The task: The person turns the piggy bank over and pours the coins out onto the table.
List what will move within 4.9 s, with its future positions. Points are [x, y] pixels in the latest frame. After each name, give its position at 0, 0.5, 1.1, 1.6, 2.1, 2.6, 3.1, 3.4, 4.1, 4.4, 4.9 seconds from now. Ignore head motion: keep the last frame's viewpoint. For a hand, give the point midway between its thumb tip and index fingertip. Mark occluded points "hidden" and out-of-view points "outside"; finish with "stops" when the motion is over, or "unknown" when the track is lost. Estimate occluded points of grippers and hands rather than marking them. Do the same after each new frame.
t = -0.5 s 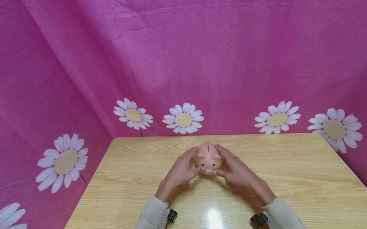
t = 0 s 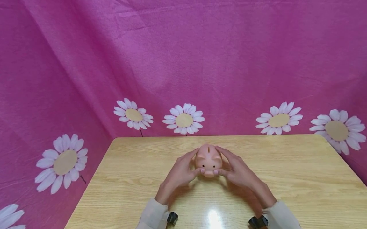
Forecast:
pink piggy bank: [209, 160] [210, 155] [210, 155] [211, 154] [210, 154] [207, 151] [208, 155] [208, 156] [209, 161] [209, 160] [207, 156]
left hand: [203, 156] [204, 150] [204, 149] [206, 152] [205, 151] [202, 147] [202, 148] [202, 148] [206, 152] [205, 152] [202, 148]
right hand: [216, 156] [217, 149] [219, 147] stops

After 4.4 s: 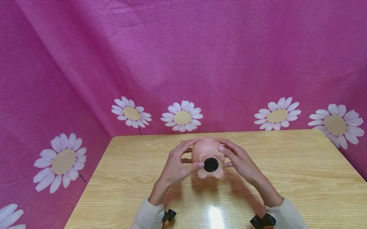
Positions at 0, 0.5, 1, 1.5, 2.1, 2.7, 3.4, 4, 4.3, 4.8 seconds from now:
black round plug: [211, 165] [208, 158] [209, 158] [211, 156] [213, 155] [212, 155] [217, 153] [215, 153] stops

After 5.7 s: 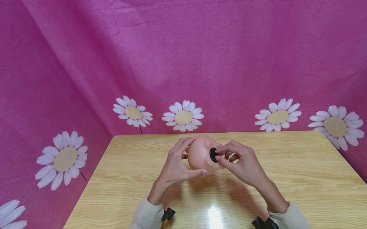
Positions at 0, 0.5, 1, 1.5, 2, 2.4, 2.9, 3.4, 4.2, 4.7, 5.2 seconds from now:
black round plug: [214, 155] [216, 159] [216, 158] [216, 159] [218, 156] [227, 158] [251, 164] [283, 174] [295, 187] stops
right hand: [217, 154] [217, 157] [218, 157] [218, 158] [219, 156] [229, 158] [252, 164] [282, 174] [294, 180] [279, 172] [246, 161]

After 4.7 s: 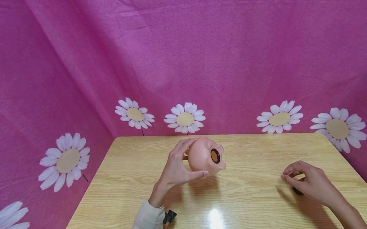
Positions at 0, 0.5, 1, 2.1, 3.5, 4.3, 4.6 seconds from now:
pink piggy bank: [205, 156] [206, 157] [207, 157] [212, 152] stops
left hand: [205, 152] [206, 153] [206, 152] [207, 151] [204, 145] [204, 147] [205, 149]
right hand: [281, 175] [248, 163] [227, 153] [220, 150] [218, 154] [226, 146] [226, 145]

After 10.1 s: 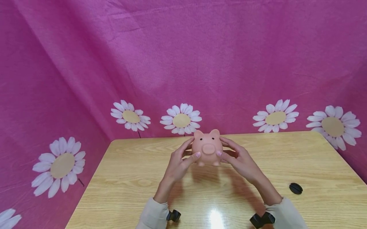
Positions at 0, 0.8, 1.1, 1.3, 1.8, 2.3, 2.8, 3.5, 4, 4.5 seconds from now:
silver coin: hidden hidden hidden hidden hidden [208, 171] [226, 213] stops

